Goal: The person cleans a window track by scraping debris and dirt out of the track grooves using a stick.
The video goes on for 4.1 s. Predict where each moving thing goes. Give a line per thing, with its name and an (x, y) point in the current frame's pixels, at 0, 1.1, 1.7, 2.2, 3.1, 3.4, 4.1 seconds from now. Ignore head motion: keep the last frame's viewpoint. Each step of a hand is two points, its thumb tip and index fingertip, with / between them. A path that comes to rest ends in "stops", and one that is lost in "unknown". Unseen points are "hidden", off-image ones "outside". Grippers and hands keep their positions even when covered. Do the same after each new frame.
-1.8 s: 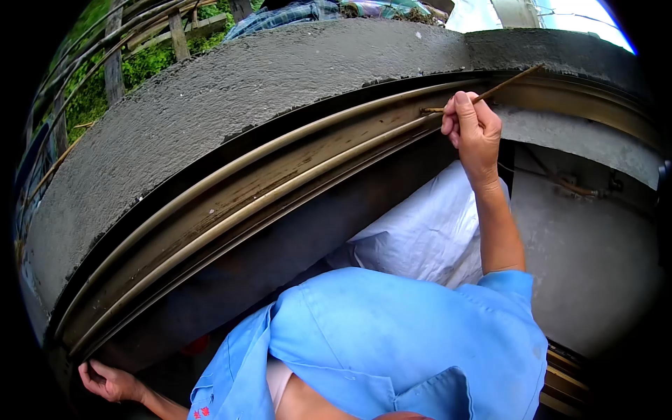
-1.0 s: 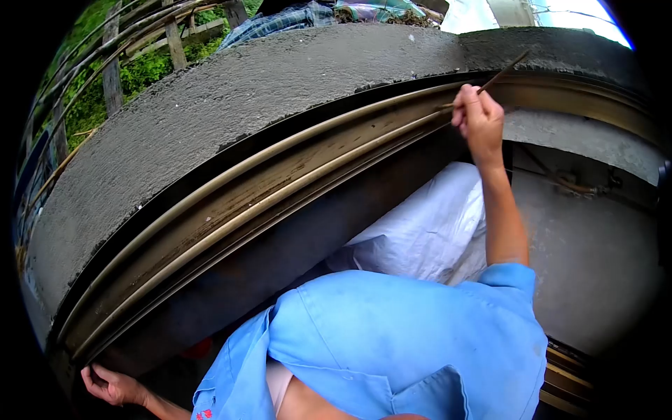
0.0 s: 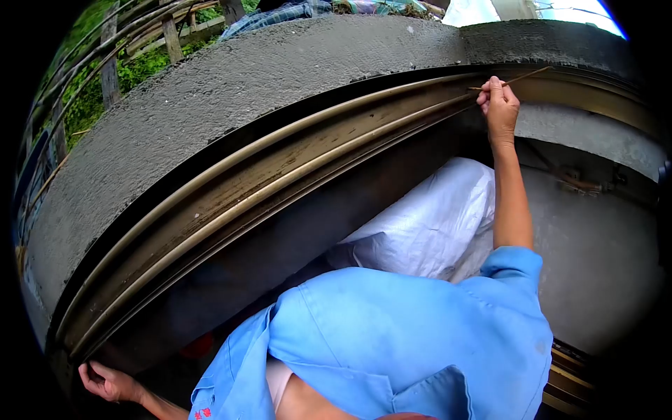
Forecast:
thin brown wooden stick: (508, 83) (451, 92) (447, 94) (418, 83) (428, 93) (371, 91) (370, 107)
right hand: (490, 75)/(479, 88) (426, 90)/(411, 114) (423, 88)/(408, 114) (400, 83)/(388, 113) (397, 90)/(382, 120) (339, 101)/(335, 134) (324, 113)/(322, 150)

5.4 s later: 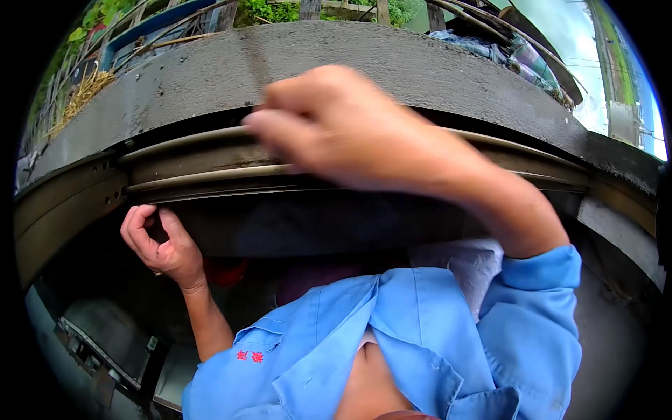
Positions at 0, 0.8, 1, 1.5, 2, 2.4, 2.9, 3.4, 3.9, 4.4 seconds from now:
thin brown wooden stick: (262, 89) (430, 104) (414, 103) (352, 98) (352, 109) (492, 138) (486, 110) (510, 146) (524, 142) (528, 146)
right hand: (264, 120)/(293, 132) (393, 115)/(410, 144) (383, 125)/(395, 149) (313, 136)/(331, 149) (299, 154)/(320, 161) (454, 144)/(456, 162) (444, 116)/(441, 137) (461, 148)/(452, 166) (492, 140)/(481, 160) (506, 147)/(494, 166)

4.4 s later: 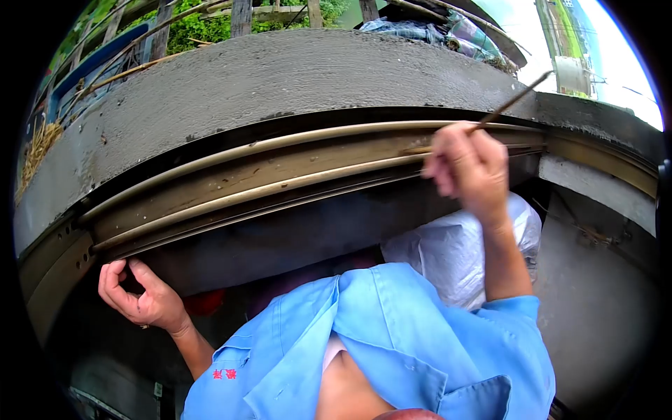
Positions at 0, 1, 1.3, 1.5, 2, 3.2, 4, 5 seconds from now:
thin brown wooden stick: (478, 126) (508, 132) (510, 128) (496, 135) (490, 172) (489, 178) (561, 149) (554, 145)
left hand: (126, 259)/(119, 258) (124, 259)/(117, 257) (123, 257)/(117, 257) (125, 258)/(117, 257) (128, 255)/(119, 254) (115, 255)/(107, 251) (102, 264)/(93, 260) (83, 274)/(78, 268)
right hand: (455, 131)/(445, 151) (474, 127)/(456, 143) (475, 123)/(462, 138) (490, 132)/(477, 147) (452, 164)/(438, 173) (469, 172)/(454, 175) (551, 142)/(544, 146) (545, 135)/(536, 142)

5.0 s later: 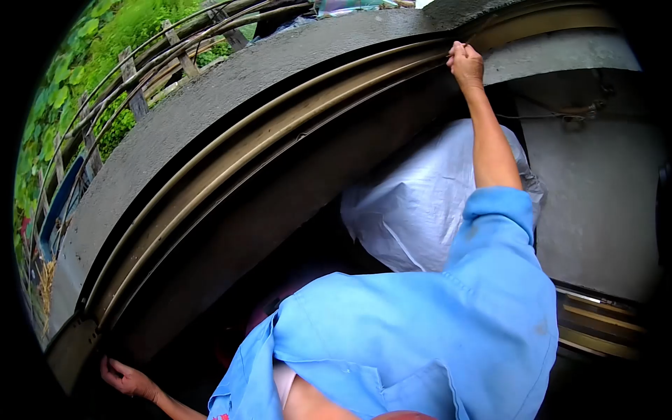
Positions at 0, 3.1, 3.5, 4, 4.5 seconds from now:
thin brown wooden stick: (466, 45) hidden outside outside (490, 47)

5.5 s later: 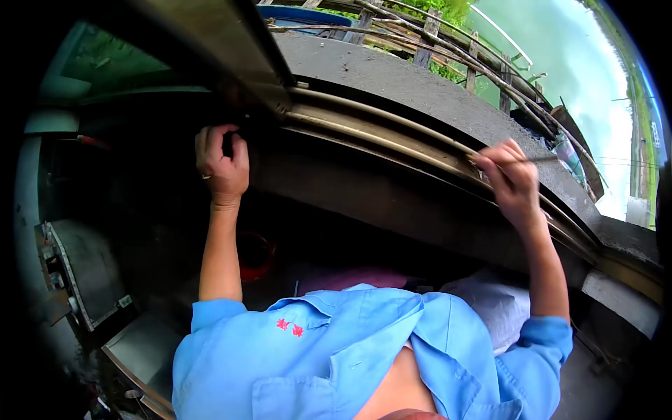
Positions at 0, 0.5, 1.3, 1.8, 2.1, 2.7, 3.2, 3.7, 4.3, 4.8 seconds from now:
thin brown wooden stick: (511, 162) (412, 124) (380, 83) (471, 177) (504, 187) (472, 208) (424, 196) (350, 171) (350, 171) (345, 162)
left hand: (233, 135)/(234, 127) (237, 133)/(237, 126) (238, 137)/(237, 130) (236, 134)/(237, 126) (236, 135)/(238, 128) (235, 144)/(237, 135) (224, 151)/(225, 139) (228, 149)/(226, 134) (230, 145)/(232, 137) (235, 139)/(240, 133)
right hand: (483, 161)/(483, 162) (380, 121)/(382, 115) (353, 108)/(351, 103) (446, 169)/(437, 156) (477, 179)/(472, 167) (437, 198)/(438, 191) (421, 203)/(423, 183) (350, 168)/(349, 152) (347, 176)/(348, 161) (351, 170)/(351, 156)

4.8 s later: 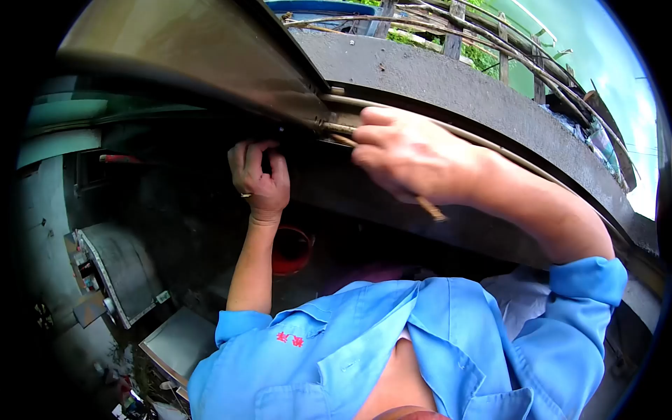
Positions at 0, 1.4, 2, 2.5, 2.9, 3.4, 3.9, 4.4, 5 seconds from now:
thin brown wooden stick: (388, 174) (485, 190) (554, 218) (512, 196) (490, 180) (502, 186) (484, 177) (476, 174) (464, 177)
right hand: (395, 182)/(394, 168) (474, 188)/(465, 180) (541, 222)/(534, 213) (500, 197)/(492, 190) (479, 183)/(466, 178) (489, 188)/(474, 183) (479, 178)/(470, 172) (464, 179)/(454, 172) (458, 179)/(446, 172)

